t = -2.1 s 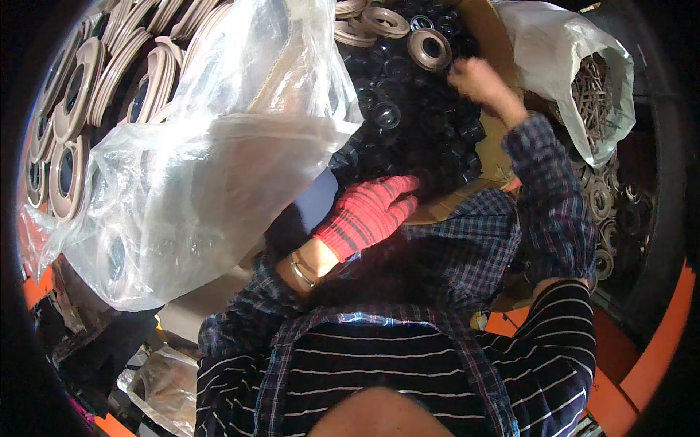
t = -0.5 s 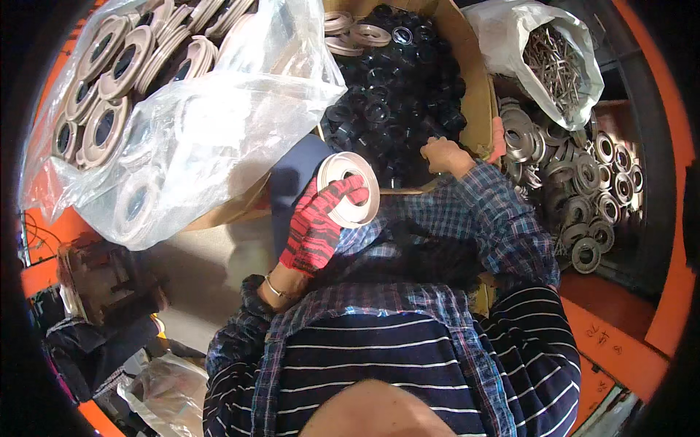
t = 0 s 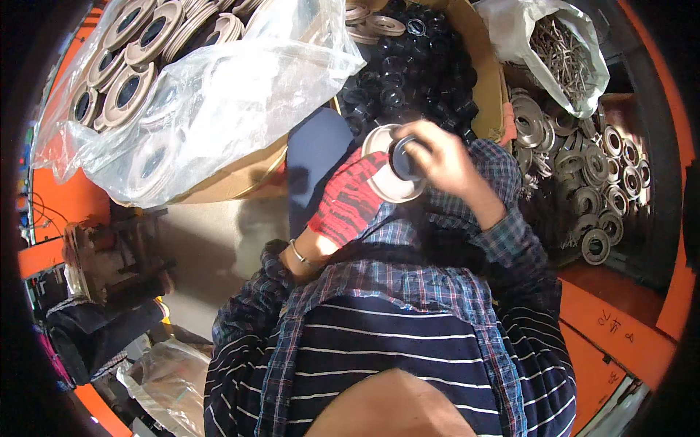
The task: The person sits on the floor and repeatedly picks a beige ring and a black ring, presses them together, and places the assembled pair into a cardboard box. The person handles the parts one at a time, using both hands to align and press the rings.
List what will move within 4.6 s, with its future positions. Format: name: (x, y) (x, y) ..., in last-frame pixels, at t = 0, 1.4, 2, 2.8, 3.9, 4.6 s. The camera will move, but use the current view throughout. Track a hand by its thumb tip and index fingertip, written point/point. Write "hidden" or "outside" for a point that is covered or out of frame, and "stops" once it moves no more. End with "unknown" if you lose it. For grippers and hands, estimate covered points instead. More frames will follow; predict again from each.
beige plastic ring: (392, 164) (394, 152) (392, 154) (392, 159) (113, 16) hidden
left hand: (378, 177)/(383, 153) (396, 179)/(386, 147) (397, 185)/(387, 148) (400, 186)/(394, 156) unknown
right hand: (409, 150)/(404, 136) (400, 170)/(417, 151) (400, 179)/(420, 140) (395, 177)/(414, 150) (408, 140)/(403, 154) (357, 44)/(363, 30)

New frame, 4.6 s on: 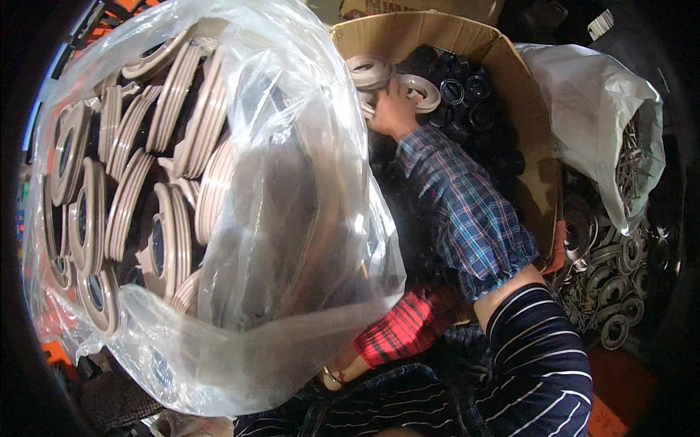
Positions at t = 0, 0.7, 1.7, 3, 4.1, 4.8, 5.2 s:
beige plastic ring: (367, 105) (464, 227) (382, 407) outside hidden hidden hidden
beige plastic ring: (417, 94) (499, 198) (514, 265) (514, 265) (505, 227) (381, 307) (374, 332)
beige plastic ring: (369, 72) (474, 199) (492, 247) stops
left hand: (446, 321)/(460, 294) (446, 281)/(447, 258) (366, 357)/(371, 333) (423, 387)/(412, 345) (360, 363)/(371, 318) (330, 308)/(338, 290) (337, 341)/(348, 308)
right hand: (377, 113)/(383, 93) (475, 237)/(477, 213) (448, 276)/(455, 268) (428, 364)/(454, 326) (482, 226)/(496, 204) (411, 249)/(424, 224) (398, 250)/(403, 243)

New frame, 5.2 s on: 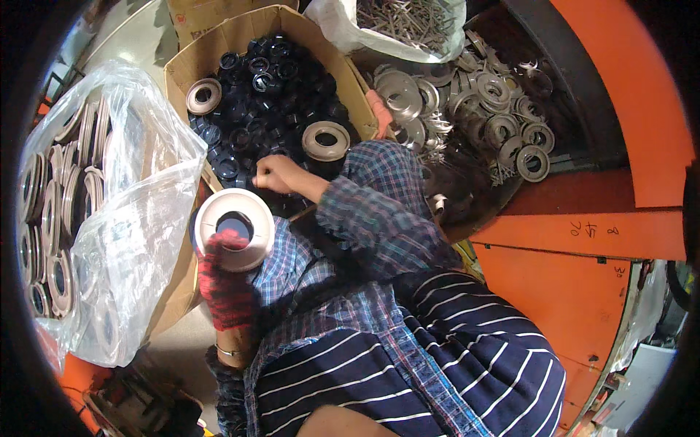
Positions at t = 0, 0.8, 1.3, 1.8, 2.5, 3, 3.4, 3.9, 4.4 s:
beige plastic ring: (234, 229) (262, 211) (284, 212) (283, 208) (39, 215) (90, 222) stops
beige plastic ring: (326, 141) (326, 141) (326, 141) (326, 141) (316, 140) (258, 197) (243, 199) (261, 187) (261, 186)
black plastic ring: hidden (280, 211) hidden hidden hidden (87, 223) stops
left hand: (208, 245)/(215, 225) (268, 255)/(269, 236) (297, 244)/(264, 212) (291, 242)/(268, 213) unknown
right hand: (253, 184)/(259, 180) (283, 248)/(270, 194) (287, 195)/(276, 208) (287, 204)/(292, 200) (306, 156)/(318, 139) (273, 176)/(274, 173) (283, 192)/(281, 170) (296, 182)/(289, 171) (298, 183)/(292, 165)

